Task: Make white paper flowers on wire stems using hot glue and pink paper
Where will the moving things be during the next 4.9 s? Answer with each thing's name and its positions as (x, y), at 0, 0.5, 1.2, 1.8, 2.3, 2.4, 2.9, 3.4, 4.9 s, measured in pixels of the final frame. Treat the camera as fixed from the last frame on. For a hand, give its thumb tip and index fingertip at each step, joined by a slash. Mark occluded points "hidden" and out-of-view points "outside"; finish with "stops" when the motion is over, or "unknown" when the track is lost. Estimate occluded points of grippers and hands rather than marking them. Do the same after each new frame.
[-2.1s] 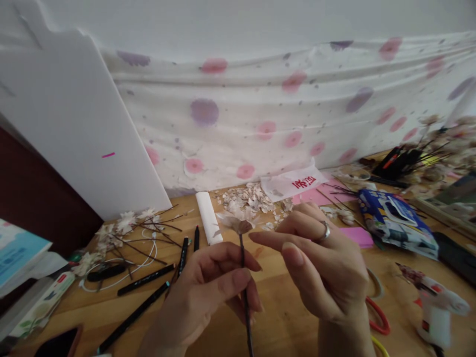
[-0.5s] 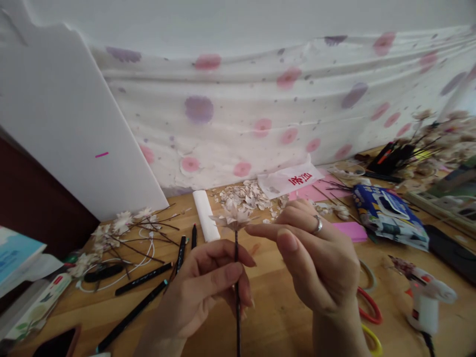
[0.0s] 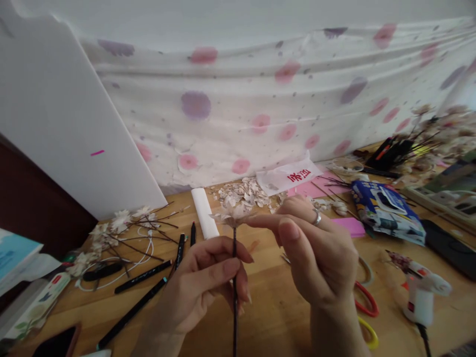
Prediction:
white paper flower on brown stem: (234, 233) (232, 232) (233, 234) (233, 235) (234, 235) (234, 235) (215, 228) (210, 228) (167, 223)
left hand: (241, 257)/(249, 260) (239, 257)/(247, 260) (251, 257)/(253, 258) (250, 259)/(254, 259) (253, 259)/(253, 259) (252, 260)/(252, 260) (234, 247)/(232, 245) (226, 245)/(225, 244) (182, 238)/(180, 231)
right hand: (275, 222)/(245, 224) (282, 223)/(251, 229) (265, 223)/(252, 249) (267, 219)/(239, 232) (277, 204)/(246, 224) (285, 200)/(251, 220) (306, 194)/(325, 213) (303, 193)/(314, 206) (233, 227)/(236, 219)

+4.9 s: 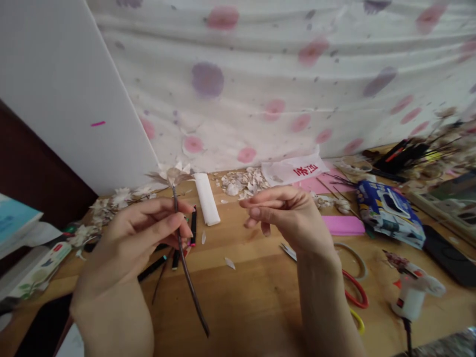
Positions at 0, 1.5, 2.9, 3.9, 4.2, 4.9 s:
white paper flower on brown stem: (176, 200) (147, 214) (232, 212) (224, 206) (201, 187) (196, 186)
small white paper petal: (230, 263) (233, 262) (250, 214) (258, 217) (275, 208) (271, 211)
left hand: (190, 218)/(189, 211) (156, 236)/(168, 227) (234, 235)/(243, 235) (234, 217)/(238, 215) (204, 196)/(213, 206) (196, 195)/(207, 205)
right hand: (246, 211)/(249, 203) (223, 257)/(225, 248) (264, 207)/(259, 215) (271, 210)/(274, 213) (295, 213)/(284, 217) (284, 217)/(282, 221)

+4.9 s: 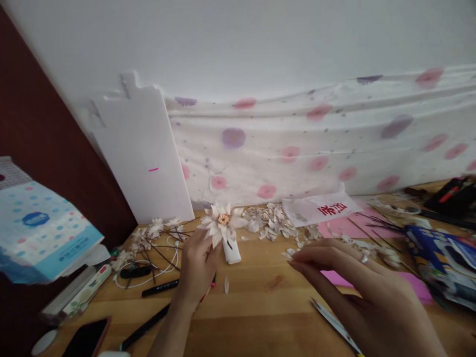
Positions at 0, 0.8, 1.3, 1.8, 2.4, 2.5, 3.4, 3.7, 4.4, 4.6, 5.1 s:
white paper flower on brown stem: (222, 225) (261, 257) (263, 260) (264, 261) (260, 249) (262, 250) (269, 267) (270, 268) (264, 254) (263, 256) (270, 267)
small white paper petal: (289, 256) (273, 251) (270, 247) (273, 247) hidden hidden hidden hidden hidden hidden hidden
left hand: (222, 233)/(230, 243) (278, 280)/(276, 280) (277, 283)/(278, 282) (279, 285)/(278, 282) (275, 274)/(278, 287) (275, 275)/(279, 287) (270, 274)/(282, 305) (265, 274)/(283, 294) (276, 282)/(282, 288) (275, 277)/(283, 288) (280, 293)/(289, 311)
right hand: (300, 263)/(297, 267) (282, 252)/(277, 255) (279, 247)/(277, 252) (279, 247)/(286, 253) (259, 249)/(279, 265) (262, 250)/(289, 265) (271, 272)/(312, 256) (271, 271)/(311, 257) (258, 254)/(291, 241) (256, 260)/(282, 238) (263, 281)/(266, 278)

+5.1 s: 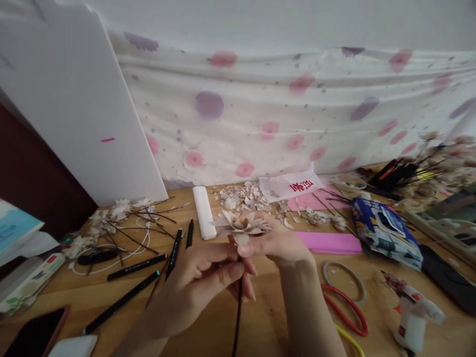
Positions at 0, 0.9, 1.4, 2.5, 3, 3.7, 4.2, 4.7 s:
white paper flower on brown stem: (240, 240) (226, 227) (231, 224) (212, 218) (211, 219) (204, 217) (204, 221) (216, 223)
left hand: (249, 264)/(256, 280) (231, 244)/(246, 248) (233, 237)/(243, 242) (217, 223)/(223, 224) (216, 229)/(225, 223) (215, 223)/(220, 225) (215, 229)/(222, 229) (227, 234)/(233, 237)
right hand: (232, 255)/(236, 251) (246, 232)/(243, 218) (225, 230)/(237, 230) (249, 210)/(258, 216) (212, 229)/(210, 233) (242, 209)/(249, 246) (267, 210)/(251, 242) (239, 215)/(248, 243)

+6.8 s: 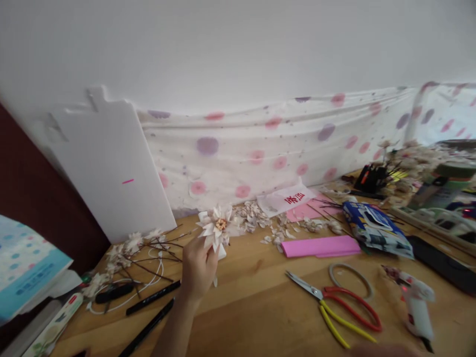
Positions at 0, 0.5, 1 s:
white paper flower on brown stem: (219, 229) (235, 233) (248, 237)
left hand: (213, 236)/(219, 252) (217, 242)/(231, 252) (225, 238)/(241, 240)

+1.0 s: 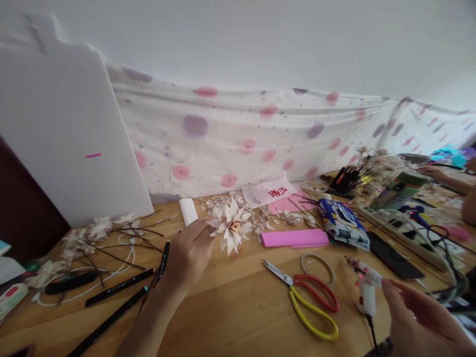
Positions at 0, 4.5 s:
white hot glue gun with red pattern: (366, 281) (311, 314)
left hand: (208, 227)/(225, 230) (228, 236)/(235, 245)
right hand: (385, 277)/(393, 276) (296, 322)/(292, 308)

